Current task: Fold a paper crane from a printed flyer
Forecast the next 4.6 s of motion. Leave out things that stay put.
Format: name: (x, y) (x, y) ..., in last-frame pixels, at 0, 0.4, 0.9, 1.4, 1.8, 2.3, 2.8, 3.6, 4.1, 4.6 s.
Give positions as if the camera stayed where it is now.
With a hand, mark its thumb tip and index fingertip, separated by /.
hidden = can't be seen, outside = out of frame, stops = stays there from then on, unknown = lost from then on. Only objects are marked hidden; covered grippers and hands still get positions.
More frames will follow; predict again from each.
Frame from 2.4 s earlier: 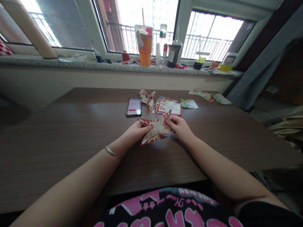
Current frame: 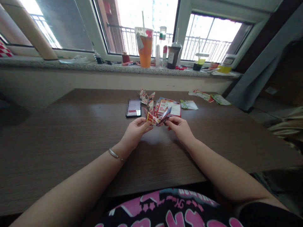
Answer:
partly folded printed flyer: (158, 118) (159, 119) (159, 117) (159, 115) (159, 118) (159, 116) (156, 124) (159, 118) (163, 112) (159, 116)
left hand: (153, 122)/(151, 122) (155, 122)/(153, 121) (153, 123)/(151, 122) (151, 121)/(148, 121) (153, 123)/(153, 118) (151, 122)/(151, 121) (152, 124)/(150, 123) (151, 120)/(151, 122) (145, 118)/(143, 119) (152, 122)/(150, 120)
right hand: (164, 122)/(164, 122) (162, 123)/(163, 123) (164, 121)/(166, 121) (166, 119)/(168, 121) (163, 123)/(165, 124) (165, 120)/(165, 121) (166, 123)/(164, 122) (167, 122)/(166, 122) (167, 118)/(170, 122) (163, 120)/(166, 123)

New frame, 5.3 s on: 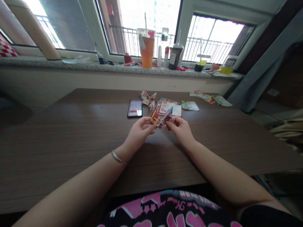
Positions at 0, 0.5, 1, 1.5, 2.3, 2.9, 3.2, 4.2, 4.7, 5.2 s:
partly folded printed flyer: (161, 119) (162, 116) (162, 115) (163, 115) (160, 118) (160, 121) (160, 122) (159, 124) stops

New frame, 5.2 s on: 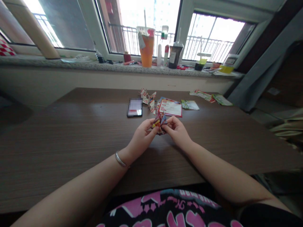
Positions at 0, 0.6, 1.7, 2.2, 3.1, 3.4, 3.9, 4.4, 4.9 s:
partly folded printed flyer: (160, 124) (160, 126) (160, 131) (159, 133) (160, 133) (160, 131) (160, 132) (161, 130) (159, 127)
left hand: (160, 128)/(160, 122) (158, 126)/(159, 124) (161, 128)/(159, 127) (160, 128)/(159, 128) (159, 131)/(159, 131) (159, 131)/(161, 127) (161, 131)/(157, 126) (163, 133)/(161, 124) (161, 130)/(157, 120)
right hand: (161, 126)/(165, 125) (163, 125)/(164, 124) (160, 128)/(163, 128) (161, 127)/(163, 128) (161, 132)/(162, 131) (161, 130)/(163, 128) (160, 128)/(163, 128) (161, 125)/(166, 125) (160, 126)/(163, 123)

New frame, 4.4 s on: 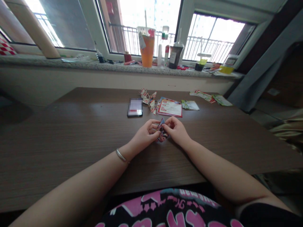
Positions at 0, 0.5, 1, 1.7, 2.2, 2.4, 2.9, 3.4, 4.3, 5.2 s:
partly folded printed flyer: (161, 130) (159, 126) stops
left hand: (163, 133)/(161, 124) (162, 129)/(158, 120) (159, 126)/(155, 116) (157, 126)/(159, 124) (158, 128)/(158, 127) (159, 129)/(158, 127) (157, 129)/(160, 130) (157, 128)/(159, 127) (159, 128)/(161, 126) (160, 128)/(162, 127)

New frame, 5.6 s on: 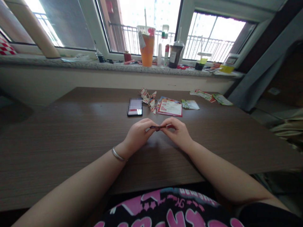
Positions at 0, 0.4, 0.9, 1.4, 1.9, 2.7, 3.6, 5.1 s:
left hand: (157, 129)/(159, 129) (156, 129)/(159, 128) (155, 125)/(156, 123) (154, 128)/(156, 125) (154, 132)/(156, 128) (152, 128)/(150, 128) (153, 129)/(153, 126) (150, 127)/(150, 126)
right hand: (161, 129)/(161, 128) (162, 128)/(161, 129) (165, 127)/(159, 125) (160, 131)/(158, 123) (160, 133)/(160, 126) (163, 126)/(162, 127) (160, 128)/(158, 125) (166, 129)/(166, 129)

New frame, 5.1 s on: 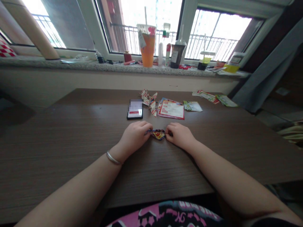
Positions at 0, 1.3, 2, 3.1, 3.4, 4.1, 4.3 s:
left hand: (150, 133)/(151, 132) (149, 134)/(147, 134) (146, 132)/(145, 135) (153, 132)/(154, 133) (155, 136)/(153, 137) (152, 135)/(152, 136) (153, 135)/(155, 136)

